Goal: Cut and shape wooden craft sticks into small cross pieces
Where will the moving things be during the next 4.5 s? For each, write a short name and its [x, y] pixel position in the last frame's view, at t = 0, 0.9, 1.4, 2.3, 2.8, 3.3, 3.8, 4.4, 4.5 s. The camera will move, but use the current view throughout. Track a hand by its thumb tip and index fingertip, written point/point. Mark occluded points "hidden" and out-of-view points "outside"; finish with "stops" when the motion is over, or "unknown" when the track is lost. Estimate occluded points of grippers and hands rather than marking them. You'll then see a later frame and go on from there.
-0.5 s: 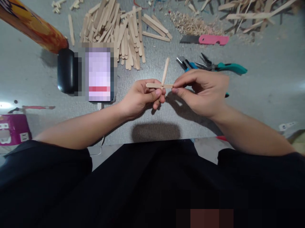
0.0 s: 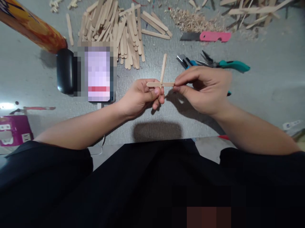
wooden craft stick with a hole: [161, 84] [161, 84] [167, 85] [169, 86] [166, 78] [162, 80] [182, 56] [166, 84] [162, 90]
wooden craft stick with a narrow slot: [162, 76] [163, 77] [169, 78] [166, 89] [161, 93] [159, 84] [160, 86] [164, 85] [164, 85]
left hand: [170, 88]/[160, 94] [170, 88]/[162, 93] [168, 80]/[164, 96] [164, 91]/[160, 89] [168, 102]/[163, 86] [163, 86]/[161, 95] [156, 89]/[158, 103] [164, 95]/[161, 92] [165, 96]/[161, 95]
right hand: [171, 88]/[173, 88] [170, 88]/[171, 87] [171, 88]/[167, 85] [159, 88]/[161, 87] [165, 88]/[164, 88] [164, 89]/[166, 93] [179, 67]/[184, 80] [167, 92]/[168, 97] [163, 96]/[161, 100]

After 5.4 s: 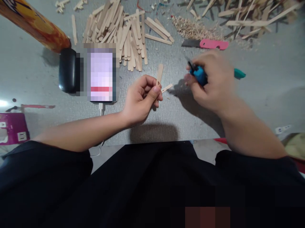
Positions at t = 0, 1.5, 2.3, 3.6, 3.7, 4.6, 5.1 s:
wooden craft stick with a hole: [159, 80] [166, 90] [168, 97] [169, 102] [170, 103] [171, 104] [165, 88]
blue utility knife: [199, 74] [183, 99] [181, 102] [180, 106] [180, 106] [180, 107] [189, 93]
left hand: [163, 85]/[157, 89] [166, 96]/[163, 99] [170, 98]/[161, 103] [179, 106]/[162, 108] [180, 107]/[163, 108] [180, 112]/[161, 110] [175, 98]/[161, 97]
right hand: [184, 77]/[182, 70] [171, 105]/[172, 98] [168, 114]/[171, 99] [176, 103]/[171, 103] [175, 104]/[171, 104] [167, 105]/[170, 107] [174, 96]/[177, 94]

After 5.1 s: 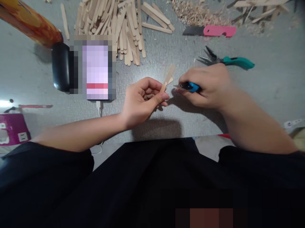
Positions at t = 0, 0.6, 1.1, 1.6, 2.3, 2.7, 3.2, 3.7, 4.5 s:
wooden craft stick with a hole: [165, 83] [165, 83] [166, 85] [165, 85] [166, 84] [167, 82] [169, 85] [172, 96] [172, 95]
blue utility knife: [192, 87] [190, 109] [193, 113] [192, 113] [201, 114] [199, 112] [198, 105] [191, 99] [189, 100]
left hand: [175, 93]/[161, 92] [172, 91]/[163, 95] [172, 92]/[165, 96] [168, 93]/[166, 97] [173, 91]/[164, 97] [173, 89]/[163, 94] [171, 87]/[162, 96] [176, 97]/[165, 102] [175, 94]/[166, 103]
right hand: [175, 91]/[178, 89] [164, 91]/[177, 110] [163, 93]/[170, 105] [164, 93]/[169, 106] [162, 93]/[172, 105] [163, 92]/[172, 105] [169, 94]/[170, 103] [171, 103]/[172, 111] [176, 105]/[165, 109]

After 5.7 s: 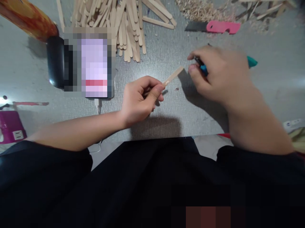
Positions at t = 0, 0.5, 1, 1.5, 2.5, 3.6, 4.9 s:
wooden craft stick with a hole: [168, 80] [162, 71] [160, 69] [157, 70] [155, 68] [165, 75] [168, 77]
wooden craft stick with a narrow slot: [167, 81] [167, 81] [167, 81] [161, 84] [166, 76] [170, 79] [160, 74]
blue utility knife: [202, 67] [196, 62] [191, 69] [186, 60] stops
left hand: [170, 84]/[163, 92] [165, 73]/[158, 83] [162, 71]/[156, 83] [159, 71]/[154, 85] [155, 70]/[150, 84] [167, 74]/[159, 89] [166, 77]/[159, 93]
right hand: [189, 68]/[184, 59] [179, 70]/[190, 42] [185, 61]/[185, 65] [164, 82]/[170, 85] [173, 79]/[182, 83] [169, 82]/[179, 86] [164, 82]/[170, 87]

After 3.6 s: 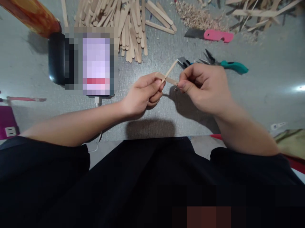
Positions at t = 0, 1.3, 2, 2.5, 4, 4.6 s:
wooden craft stick with a hole: [166, 76] [168, 78] [165, 74] [149, 60] [168, 77] [167, 77]
wooden craft stick with a narrow slot: [170, 80] [164, 75] [160, 74] [168, 73] stops
left hand: [168, 76]/[160, 89] [166, 78]/[160, 93] [164, 74]/[156, 90] [148, 66]/[149, 78] [174, 80]/[159, 93] [174, 80]/[160, 93]
right hand: [170, 83]/[178, 87] [164, 83]/[170, 88] [164, 89]/[165, 89] [180, 74]/[178, 86] [168, 79]/[166, 89] [169, 79]/[167, 90]

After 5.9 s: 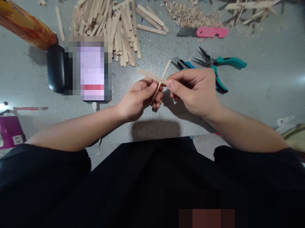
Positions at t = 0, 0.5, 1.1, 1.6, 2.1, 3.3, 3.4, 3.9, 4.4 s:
wooden craft stick with a hole: [161, 82] [161, 81] [162, 81] [162, 81] [162, 81] [159, 93] [159, 94] [165, 80] [165, 80]
wooden craft stick with a narrow slot: [154, 77] [154, 79] [155, 81] [155, 81] [154, 82] [160, 82] [163, 97] [160, 82] [160, 83]
left hand: [167, 79]/[159, 93] [168, 85]/[157, 84] [170, 88]/[161, 92] [170, 88]/[161, 92] [170, 88]/[161, 92] [164, 93]/[157, 93] [161, 93]/[155, 93] [156, 84]/[157, 90] [170, 88]/[161, 92]
right hand: [162, 80]/[166, 92] [161, 81]/[163, 91] [164, 82]/[162, 91] [165, 83]/[162, 91] [165, 84]/[163, 92] [160, 105]/[163, 110] [162, 110]/[161, 116] [164, 95]/[164, 103] [165, 88]/[167, 100]

